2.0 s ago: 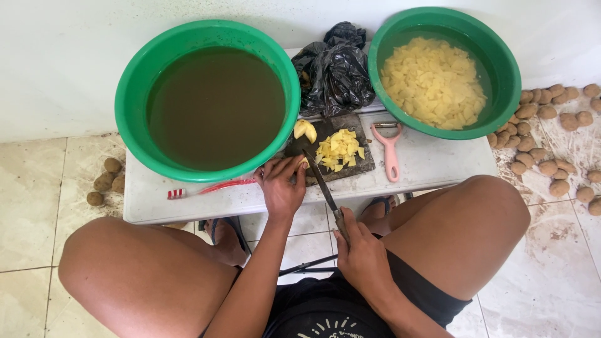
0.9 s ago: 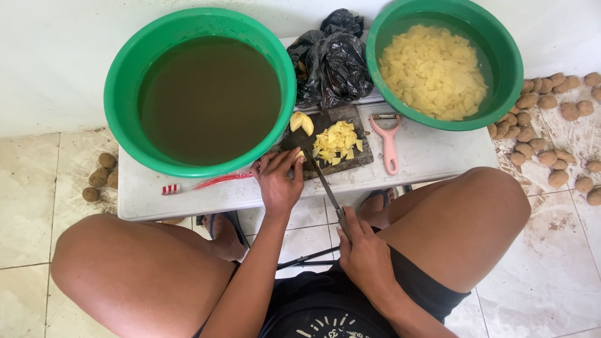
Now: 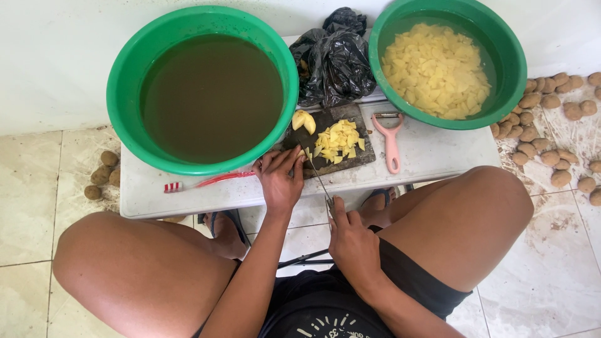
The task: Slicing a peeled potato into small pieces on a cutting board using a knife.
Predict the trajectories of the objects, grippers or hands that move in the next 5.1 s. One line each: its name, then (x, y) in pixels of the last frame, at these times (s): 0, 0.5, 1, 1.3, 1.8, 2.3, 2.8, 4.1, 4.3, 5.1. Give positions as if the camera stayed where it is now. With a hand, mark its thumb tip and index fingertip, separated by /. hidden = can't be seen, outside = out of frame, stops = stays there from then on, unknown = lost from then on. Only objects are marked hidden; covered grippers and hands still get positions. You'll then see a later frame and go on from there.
kitchen knife: (325, 191) (335, 192) (328, 192) (326, 189) (331, 192) (366, 177) (384, 171) (368, 172) (360, 175) (325, 180)
left hand: (301, 157)/(300, 148) (303, 157)/(301, 148) (301, 158)/(300, 151) (300, 158)/(299, 152) (302, 158)/(300, 150) (345, 170)/(347, 161) (362, 167)/(363, 155) (300, 158)/(300, 153) (307, 168)/(306, 167) (301, 159)/(300, 154)
right hand: (333, 222)/(337, 198) (347, 233)/(351, 207) (338, 228)/(343, 201) (337, 226)/(340, 200) (345, 232)/(348, 206) (395, 212)/(382, 188) (429, 208)/(400, 178) (387, 209)/(388, 182) (377, 212)/(380, 185) (338, 219)/(342, 190)

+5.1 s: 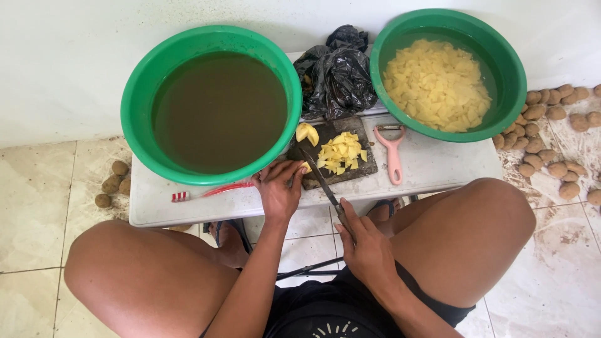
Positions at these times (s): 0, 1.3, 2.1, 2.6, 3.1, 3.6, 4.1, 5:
right hand: (339, 228)/(343, 199) (343, 225)/(347, 199) (336, 232)/(343, 205) (333, 232)/(338, 206) (326, 224)/(332, 199) (329, 224)/(331, 200) (329, 230)/(334, 204) (332, 236)/(337, 208)

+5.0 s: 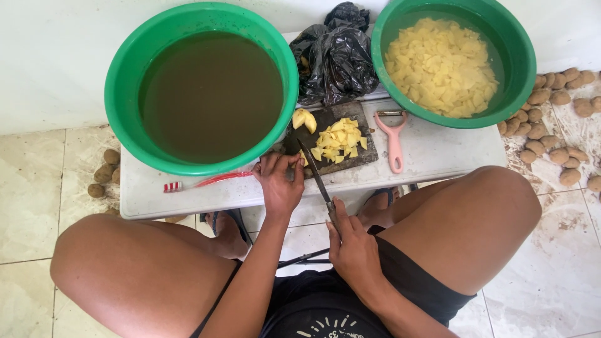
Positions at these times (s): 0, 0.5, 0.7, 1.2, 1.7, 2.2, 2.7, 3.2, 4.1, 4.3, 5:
kitchen knife: (322, 189) (315, 177) (314, 176) (328, 184) (322, 184) (317, 182) (315, 180) (323, 183) (318, 184) (331, 187) (315, 185)
right hand: (330, 227)/(336, 198) (322, 210)/(326, 187) (321, 204)/(324, 181) (338, 220)/(342, 192) (331, 223)/(337, 194) (325, 219)/(331, 192) (323, 211)/(325, 187) (332, 221)/(337, 192) (327, 219)/(329, 193) (340, 224)/(344, 195) (322, 217)/(326, 191)

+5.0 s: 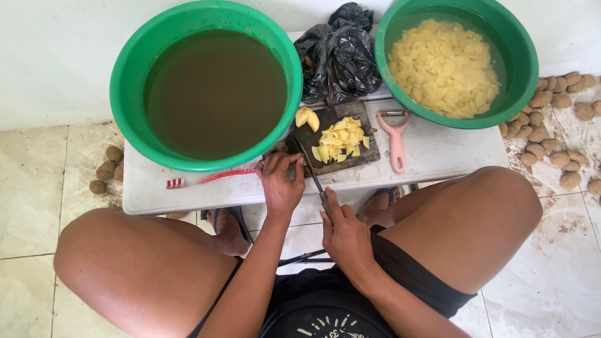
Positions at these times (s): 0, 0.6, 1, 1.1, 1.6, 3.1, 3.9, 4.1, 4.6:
right hand: (324, 215)/(328, 189) (335, 224)/(341, 195) (332, 225)/(337, 197) (331, 226)/(336, 196) (322, 215)/(327, 190) (333, 223)/(340, 194) (330, 219)/(335, 192) (328, 213)/(330, 189) (333, 224)/(339, 195)

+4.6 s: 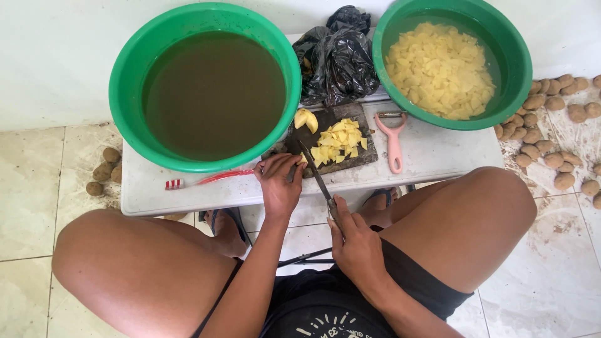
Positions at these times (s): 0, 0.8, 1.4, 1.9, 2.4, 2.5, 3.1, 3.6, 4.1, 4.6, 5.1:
right hand: (332, 224)/(337, 195) (324, 213)/(327, 190) (331, 225)/(337, 197) (330, 221)/(334, 194) (338, 224)/(342, 198) (335, 225)/(341, 197) (330, 222)/(334, 195) (335, 223)/(340, 196) stops

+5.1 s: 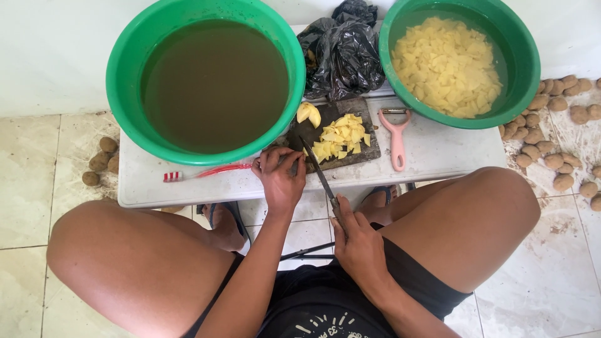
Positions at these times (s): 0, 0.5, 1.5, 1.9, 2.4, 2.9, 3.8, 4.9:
kitchen knife: (326, 185) (325, 185) (326, 183) (354, 177) (390, 166) (416, 164) (351, 192) (350, 177)
peeled potato wedge: (315, 115) (315, 115) (315, 115) (315, 115) (315, 115) (316, 118) (307, 131) (301, 147)
left hand: (301, 156)/(303, 155) (301, 156)/(303, 155) (298, 159)/(301, 152) (316, 168)/(313, 150) (361, 152)/(358, 141) (313, 133)/(319, 111) (300, 142)/(300, 128) (298, 156)/(302, 141)
right hand: (334, 223)/(340, 195) (333, 223)/(339, 195) (337, 220)/(340, 192) (369, 211)/(364, 180) (422, 194)/(407, 180) (434, 196)/(436, 169) (371, 227)/(371, 202) (362, 213)/(367, 187)

